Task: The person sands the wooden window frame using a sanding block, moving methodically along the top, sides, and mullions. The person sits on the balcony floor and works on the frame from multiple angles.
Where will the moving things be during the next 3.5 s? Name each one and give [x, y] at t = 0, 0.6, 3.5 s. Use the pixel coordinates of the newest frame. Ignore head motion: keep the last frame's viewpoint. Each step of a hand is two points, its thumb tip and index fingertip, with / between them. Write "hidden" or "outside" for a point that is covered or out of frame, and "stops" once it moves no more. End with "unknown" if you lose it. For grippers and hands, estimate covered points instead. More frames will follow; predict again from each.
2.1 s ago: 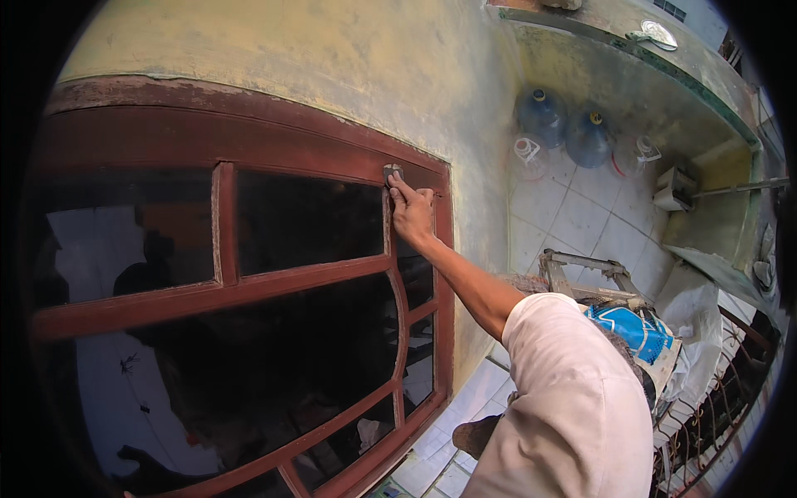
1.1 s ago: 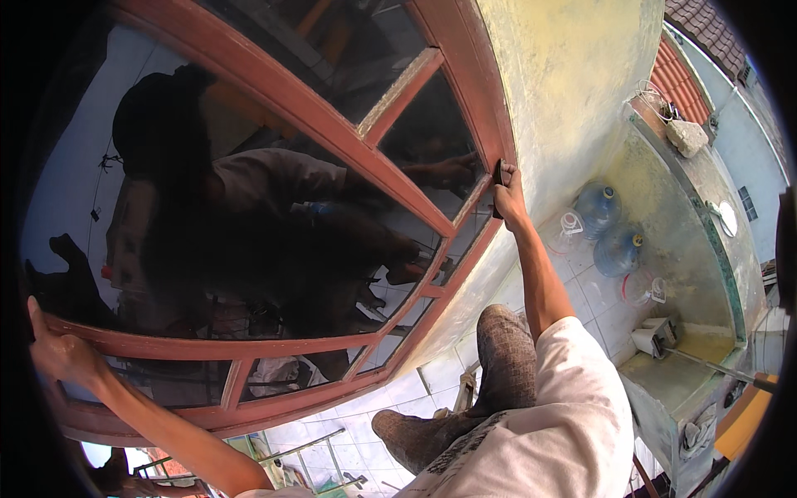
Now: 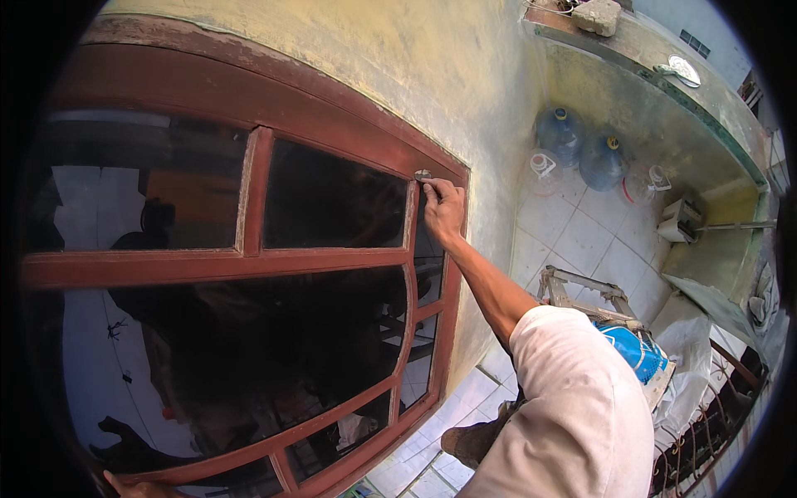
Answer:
dark gray sanding block: [425, 178] [397, 155] [416, 164]
right hand: [423, 184]/[421, 180] [399, 167]/[395, 161] [410, 177]/[412, 168]

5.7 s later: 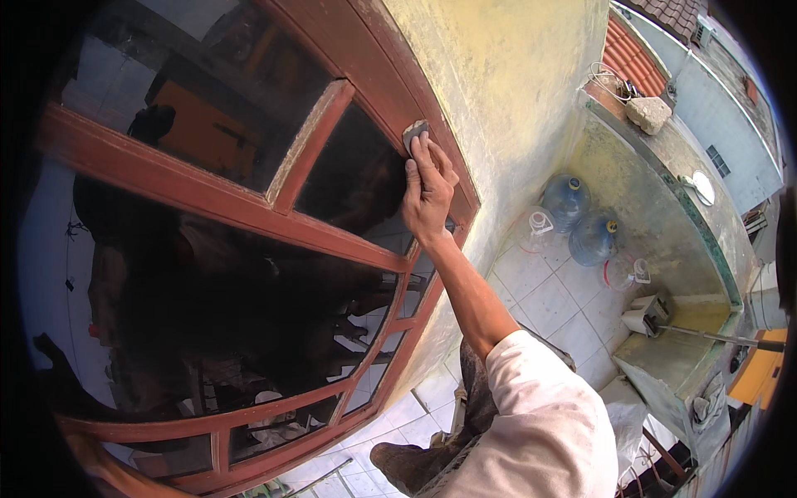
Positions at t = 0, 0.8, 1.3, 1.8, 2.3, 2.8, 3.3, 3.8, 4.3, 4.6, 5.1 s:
dark gray sanding block: [417, 138] [372, 125] [422, 164] [419, 163] [490, 235] [401, 63] [403, 141] [390, 119] [403, 142] [377, 116] [422, 154]
right hand: [414, 174]/[418, 151] [388, 164]/[385, 142] [407, 173]/[400, 154] [409, 176]/[404, 154] [498, 224]/[499, 214] [401, 90]/[407, 66] [403, 166]/[401, 146] [398, 156]/[395, 135] [401, 162]/[398, 143] [390, 151]/[388, 130] [418, 167]/[418, 149]

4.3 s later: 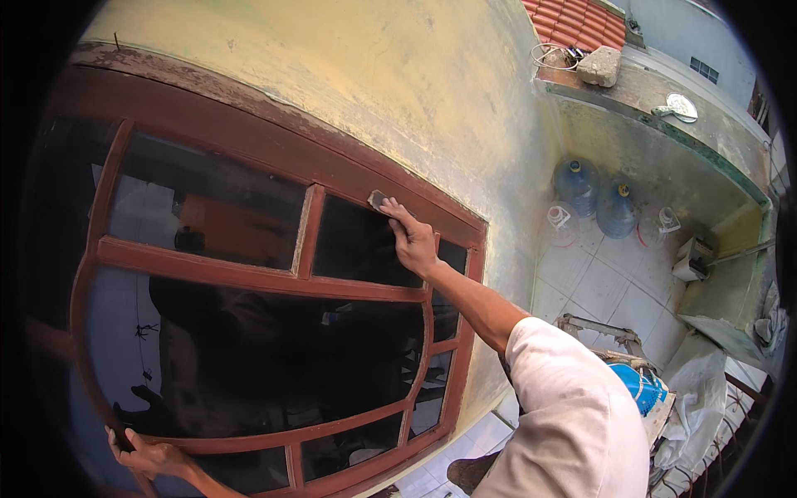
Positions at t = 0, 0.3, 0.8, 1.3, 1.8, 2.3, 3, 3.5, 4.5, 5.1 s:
dark gray sanding block: [380, 202] [351, 192] [401, 203] [341, 181] [396, 198] [402, 195] [416, 201] [435, 216] [363, 198] [410, 200]
right hand: [386, 217]/[376, 204] [371, 213]/[362, 199] [402, 215]/[397, 201] [371, 202]/[361, 191] [396, 207]/[387, 195] [401, 210]/[396, 197] [429, 223]/[423, 211] [436, 228]/[430, 218] [383, 216]/[373, 205] [403, 206]/[399, 196]

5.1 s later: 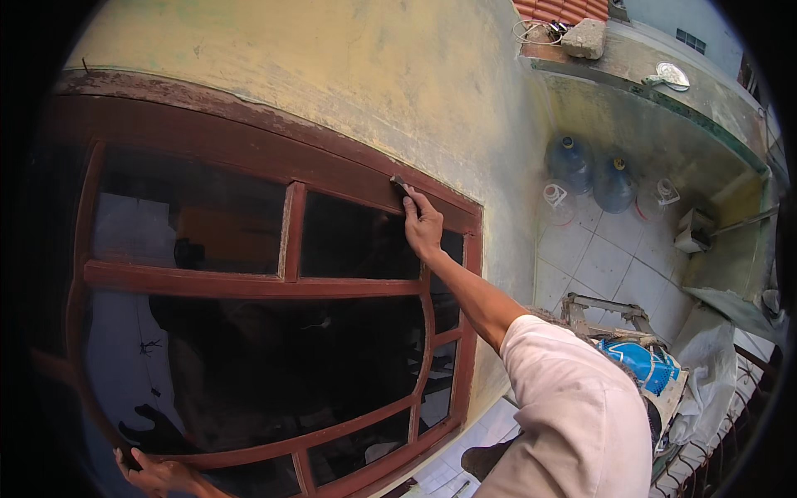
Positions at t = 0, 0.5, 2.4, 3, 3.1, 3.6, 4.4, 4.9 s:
dark gray sanding block: [401, 187] [409, 189] [441, 385] [443, 436] [418, 457] outside [215, 482] [302, 474]
left hand: [130, 446]/[119, 444] [124, 445]/[116, 449] [478, 448]/[427, 425] [455, 451]/[431, 446] [435, 461]/[409, 457] [269, 486]/[239, 493] [253, 469]/[225, 481] [321, 485]/[297, 467]
right hand: [394, 193]/[389, 183] [400, 201]/[397, 190] [436, 374]/[430, 387] [461, 429]/[468, 430] [457, 421]/[463, 424] [463, 386]/[466, 392] [400, 352]/[401, 355] [390, 401]/[390, 403]

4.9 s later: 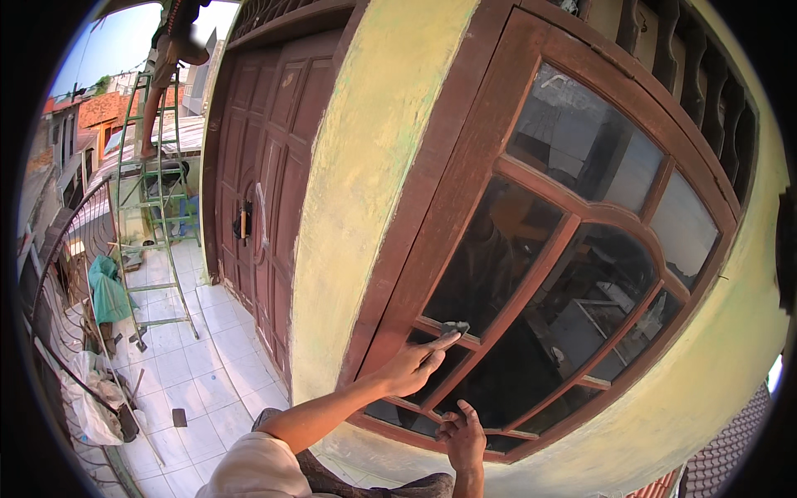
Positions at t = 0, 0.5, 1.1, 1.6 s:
dark gray sanding block: [452, 331] [390, 399] [402, 386] [410, 443]
left hand: [443, 349]/[454, 325] [389, 434]/[390, 375] [391, 422]/[419, 372] [403, 468]/[422, 433]
right hand: [470, 412]/[456, 405] [404, 391]/[404, 389] [410, 373]/[412, 363] [415, 429]/[416, 421]

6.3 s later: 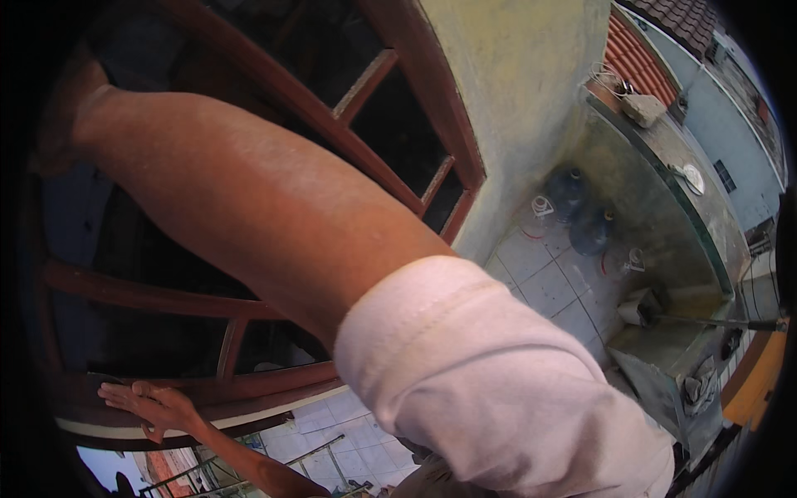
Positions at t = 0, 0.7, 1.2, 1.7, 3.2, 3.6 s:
dark gray sanding block: [112, 381] [113, 344] [78, 324] [91, 336] [183, 325] [178, 343]
left hand: [71, 284]/[54, 280] [143, 347]/[112, 341] [104, 323]/[75, 324] [116, 334]/[84, 336] [215, 330]/[182, 324] [196, 340]/[163, 338]

